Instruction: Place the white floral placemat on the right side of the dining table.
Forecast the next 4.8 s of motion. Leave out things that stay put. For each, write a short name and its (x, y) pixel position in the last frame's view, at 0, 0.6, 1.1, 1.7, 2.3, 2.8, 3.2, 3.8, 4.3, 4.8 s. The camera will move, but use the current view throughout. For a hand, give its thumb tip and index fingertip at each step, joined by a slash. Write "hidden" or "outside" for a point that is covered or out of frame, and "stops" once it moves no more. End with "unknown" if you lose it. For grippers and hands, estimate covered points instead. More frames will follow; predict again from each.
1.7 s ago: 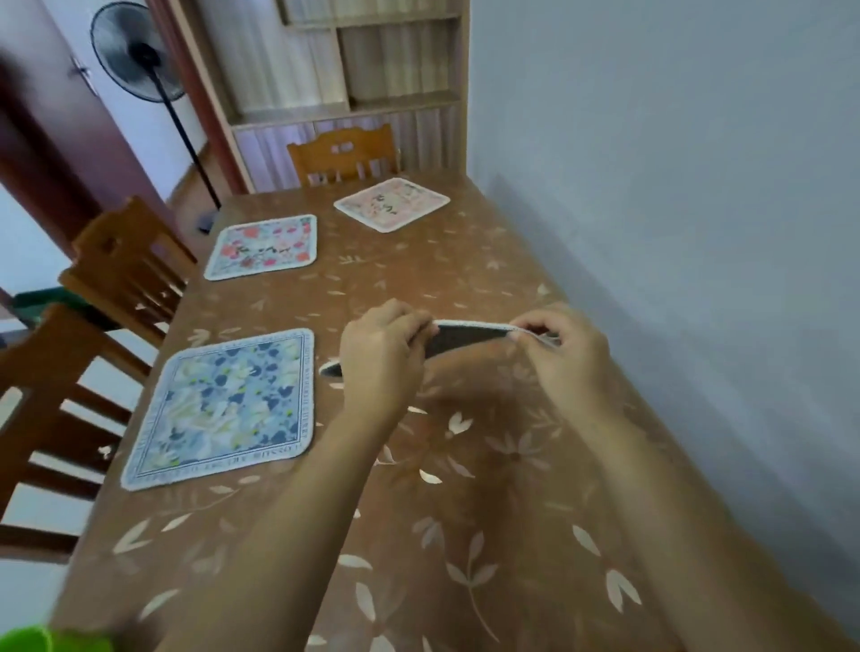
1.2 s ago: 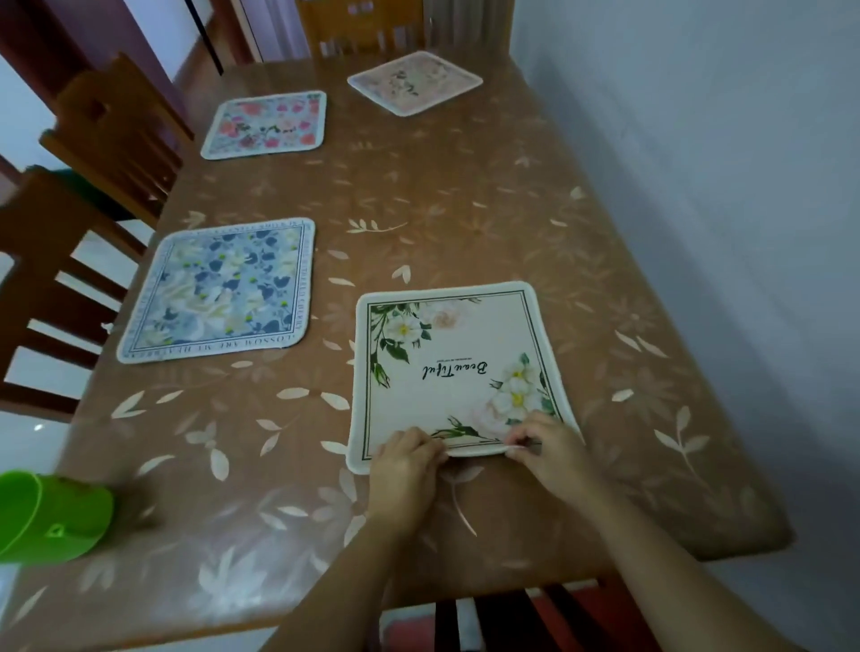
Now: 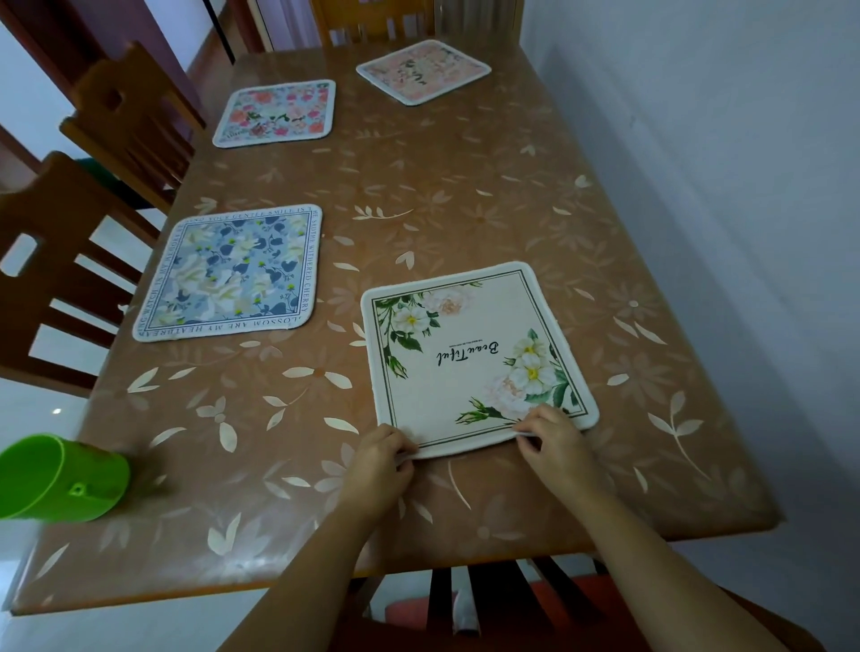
white floral placemat: (468, 352) (477, 352) (507, 359) (518, 363) (414, 392) (428, 382) (443, 380) (474, 379) (495, 375) (506, 379)
left hand: (399, 463)/(411, 451) (435, 464)/(438, 457) (490, 456)/(490, 452) (497, 445)/(501, 442) (463, 448)/(461, 451) (419, 462)/(424, 459) (456, 449)/(456, 449) (496, 450)/(496, 451) (505, 452)/(507, 451) (485, 450)/(488, 448)
right hand: (522, 435)/(517, 428) (471, 450)/(465, 446) (519, 457)/(518, 454) (560, 456)/(558, 457) (492, 444)/(493, 443) (513, 415)/(509, 413) (470, 441)/(467, 440) (505, 450)/(504, 444) (553, 449)/(553, 447) (565, 448)/(559, 444)

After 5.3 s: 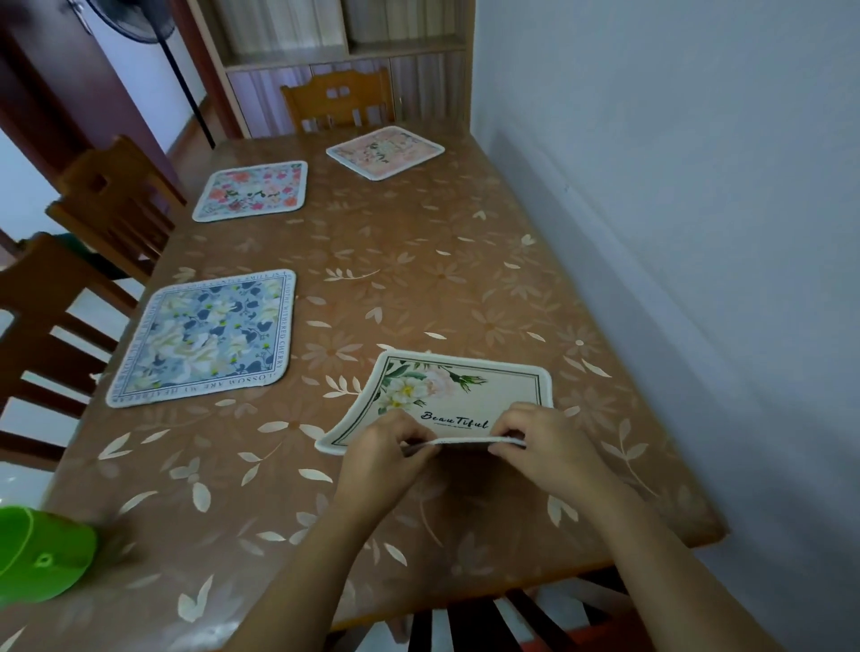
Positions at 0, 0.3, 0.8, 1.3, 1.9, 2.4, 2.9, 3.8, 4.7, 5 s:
white floral placemat: (451, 418) (430, 383) (383, 349) (411, 412) (414, 419) (416, 432) stops
left hand: (435, 442)/(435, 441) (399, 362)/(400, 357) (359, 278)/(358, 276) (408, 481)/(409, 475) (415, 523)/(415, 509) (414, 534)/(420, 529) (404, 539)/(407, 534) (404, 542)/(409, 541) (418, 523)/(403, 475) (419, 499)/(407, 455)
right hand: (486, 440)/(488, 437) (466, 358)/(462, 352) (440, 265)/(437, 265) (466, 462)/(463, 456) (471, 513)/(475, 505) (481, 523)/(478, 521) (494, 521)/(496, 514) (500, 524)/(498, 522) (462, 521)/(462, 468) (440, 511)/(443, 464)

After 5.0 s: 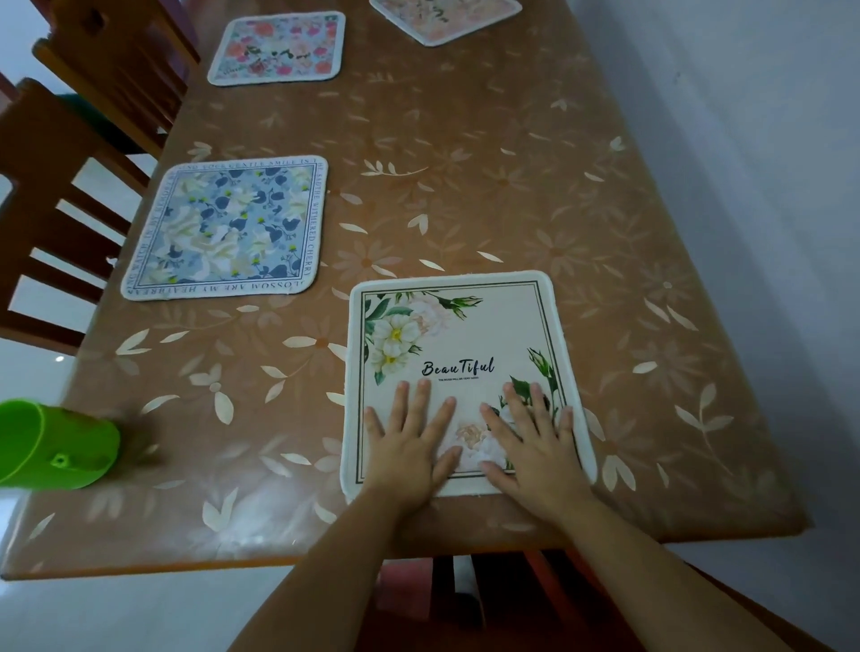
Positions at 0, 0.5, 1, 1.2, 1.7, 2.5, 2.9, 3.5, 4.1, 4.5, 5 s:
left hand: (457, 443)/(448, 393) (437, 361)/(426, 320) (418, 466)/(409, 402) (416, 496)/(407, 421) (417, 493)/(409, 424) (416, 492)/(411, 427) (416, 490)/(411, 429) (416, 487)/(412, 435) (416, 484)/(410, 429) (413, 456)/(410, 410) (425, 398)/(424, 352)
right hand: (480, 459)/(486, 407) (478, 358)/(485, 314) (513, 461)/(510, 398) (523, 494)/(517, 429) (524, 486)/(517, 428) (522, 480)/(518, 428) (523, 482)/(517, 428) (524, 484)/(518, 427) (521, 483)/(516, 427) (521, 476)/(515, 423) (484, 427)/(477, 368)

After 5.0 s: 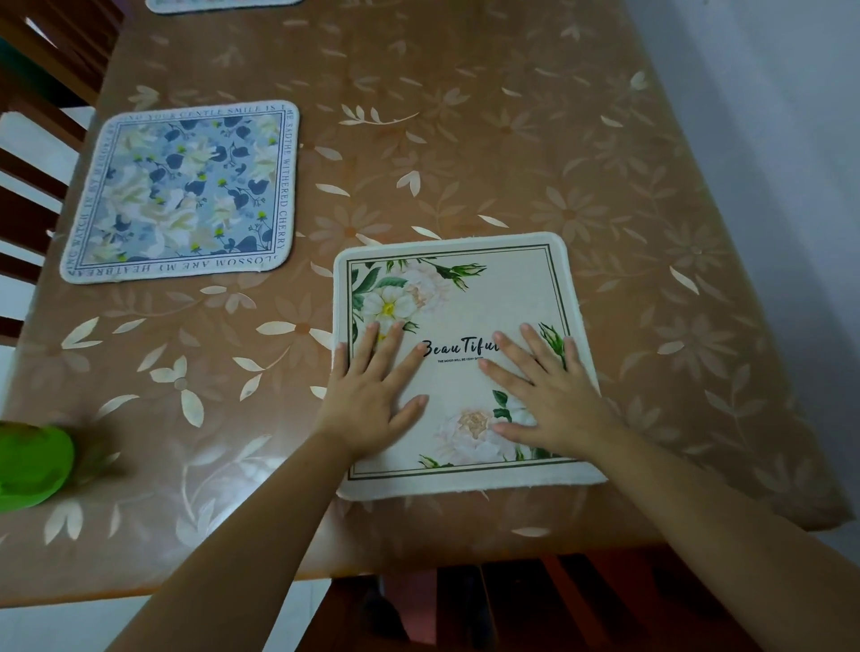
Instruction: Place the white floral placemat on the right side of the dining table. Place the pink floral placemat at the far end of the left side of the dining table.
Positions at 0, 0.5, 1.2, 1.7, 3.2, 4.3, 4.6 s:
left hand: (424, 391)/(420, 338) (425, 309)/(407, 264) (445, 429)/(419, 377) (301, 500)/(284, 434) outside outside outside
right hand: (491, 422)/(483, 355) (465, 316)/(467, 266) (470, 431)/(485, 376) (374, 498)/(382, 428) outside outside outside

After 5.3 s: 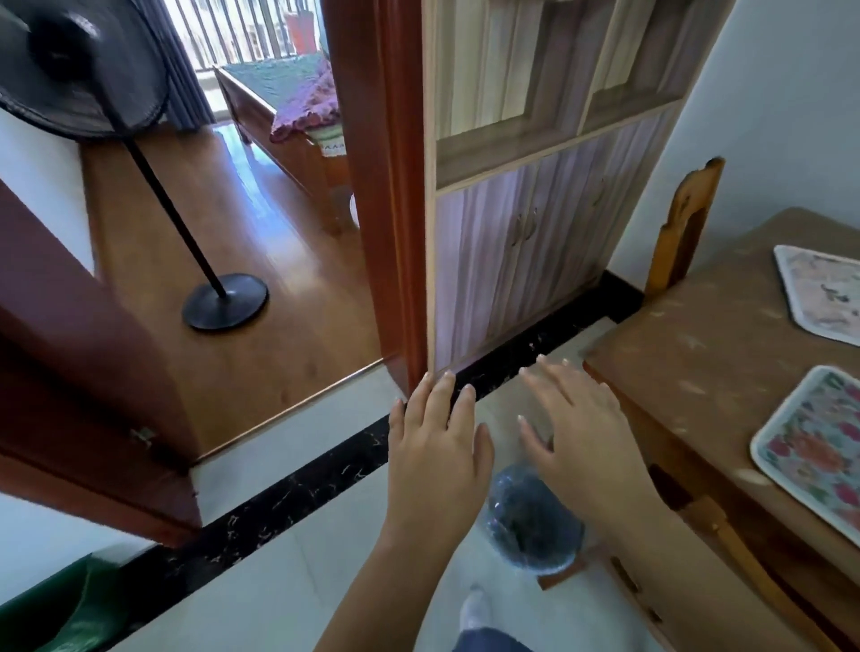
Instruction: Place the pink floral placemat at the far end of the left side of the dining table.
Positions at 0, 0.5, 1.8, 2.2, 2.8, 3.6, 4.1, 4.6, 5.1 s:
pale pink floral placemat: (830, 293) (830, 293) (830, 293) (830, 293) (830, 293) (830, 293) (830, 293) outside outside
left hand: (478, 431)/(467, 393) (526, 230)/(524, 214) (720, 166)/(738, 153) (770, 188)/(791, 181) (813, 233)/(840, 236) (771, 278)/(807, 282) (786, 270)/(802, 281) (792, 267)/(801, 268) (788, 260)/(800, 260)
right hand: (516, 411)/(519, 356) (545, 236)/(557, 207) (747, 167)/(780, 159) (795, 202)/(834, 199) (803, 244)/(845, 247) (789, 278)/(822, 293) (783, 278)/(811, 291) (790, 292)/(810, 292) (796, 285)/(798, 284)

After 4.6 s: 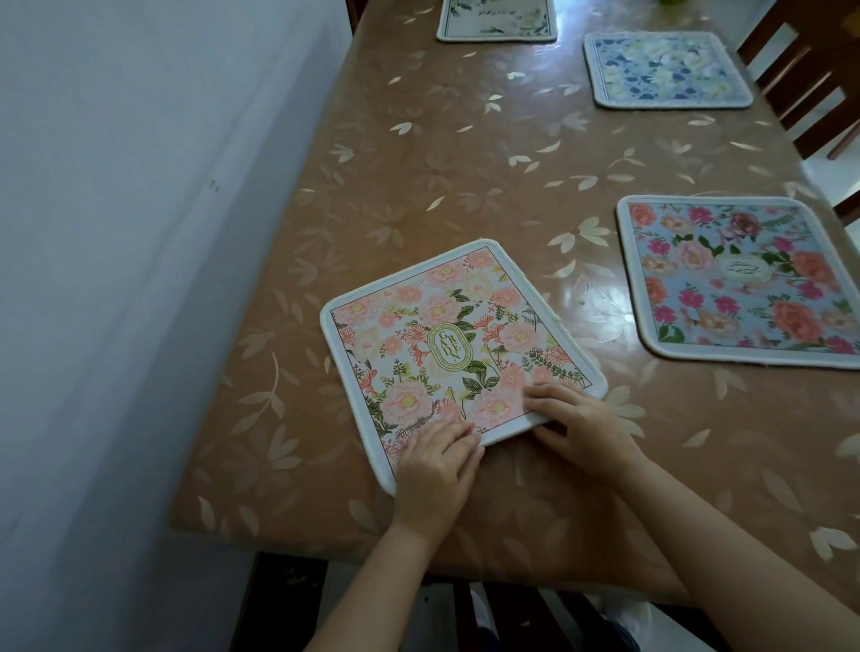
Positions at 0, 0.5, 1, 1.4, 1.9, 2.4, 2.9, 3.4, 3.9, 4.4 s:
pale pink floral placemat: (450, 347) (455, 351) (527, 363) (525, 364) (516, 357) (516, 358) (518, 357) (516, 378) stops
left hand: (478, 450)/(476, 437) (475, 463)/(475, 446) (486, 482)/(488, 462) (478, 486)/(476, 445) (466, 470)/(452, 419) (452, 477)/(449, 442) (461, 465)/(468, 437) (455, 492)/(462, 479) (458, 496)/(452, 452) (458, 499)/(452, 463)
right hand: (532, 430)/(526, 406) (545, 427)/(544, 425) (578, 484)/(588, 493) (596, 496)/(593, 447) (580, 488)/(576, 454) (581, 487)/(579, 457) (552, 475)/(546, 460) (579, 510)/(578, 507) (580, 510)/(569, 462) (584, 515)/(570, 476)

